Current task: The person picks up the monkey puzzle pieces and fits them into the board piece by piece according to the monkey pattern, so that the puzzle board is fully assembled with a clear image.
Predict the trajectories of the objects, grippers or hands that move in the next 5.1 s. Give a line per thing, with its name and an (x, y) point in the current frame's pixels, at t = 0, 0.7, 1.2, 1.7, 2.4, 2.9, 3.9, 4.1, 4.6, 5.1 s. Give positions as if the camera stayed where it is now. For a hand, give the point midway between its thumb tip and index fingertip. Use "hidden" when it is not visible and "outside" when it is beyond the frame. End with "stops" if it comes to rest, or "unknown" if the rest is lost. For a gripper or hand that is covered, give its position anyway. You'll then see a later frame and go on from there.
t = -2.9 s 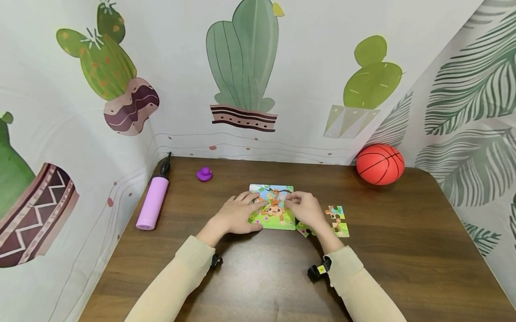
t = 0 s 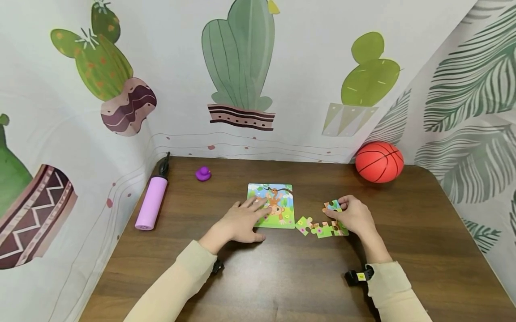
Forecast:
blue and orange puzzle piece: (332, 207) (333, 206) (332, 208) (315, 203) (284, 204) (284, 204) (286, 199) stops
right hand: (333, 208) (332, 206) (339, 205) (323, 199) (289, 200) (291, 199) (306, 216) (308, 221) stops

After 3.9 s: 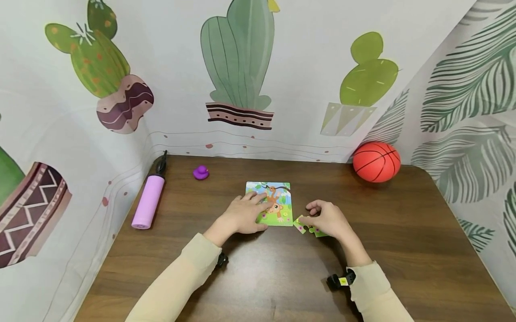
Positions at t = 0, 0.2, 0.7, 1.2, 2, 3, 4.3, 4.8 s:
green corner puzzle piece with flower: (301, 224) (303, 221) (304, 220) (304, 219) (302, 216) (294, 215) (256, 208) (256, 209)
left hand: (272, 215) (273, 213) (273, 209) (260, 204) (259, 206) (259, 206) (258, 208) (259, 224)
right hand: (304, 216) (306, 221) (306, 223) (307, 222) (308, 221) (300, 214) (261, 206) (261, 205)

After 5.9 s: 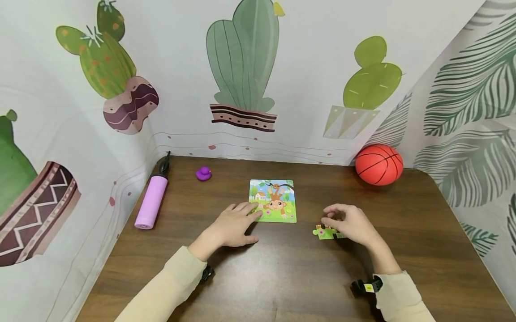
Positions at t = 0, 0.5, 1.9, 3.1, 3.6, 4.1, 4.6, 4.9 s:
green edge puzzle piece with flower: (324, 232) (325, 231) (310, 222) (270, 210) (273, 210) (272, 212) stops
right hand: (324, 218) (329, 233) (315, 226) (277, 208) (280, 208) (280, 211) (283, 211) (299, 210)

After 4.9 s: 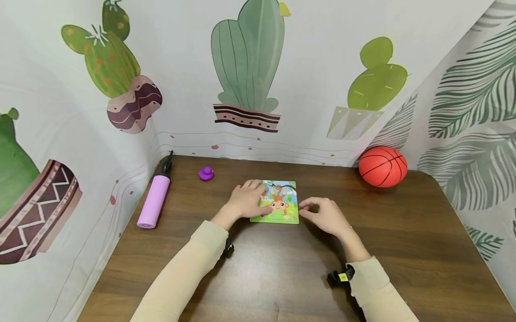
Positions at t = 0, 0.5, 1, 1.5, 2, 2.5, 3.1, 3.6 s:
green and orange corner puzzle piece: (347, 232) (347, 232) (346, 232) (346, 232) (344, 231) (317, 218) (289, 211) (288, 211)
right hand: (301, 211) (344, 221) (347, 235) (348, 235) (348, 230) (323, 216) (295, 207) (293, 207)

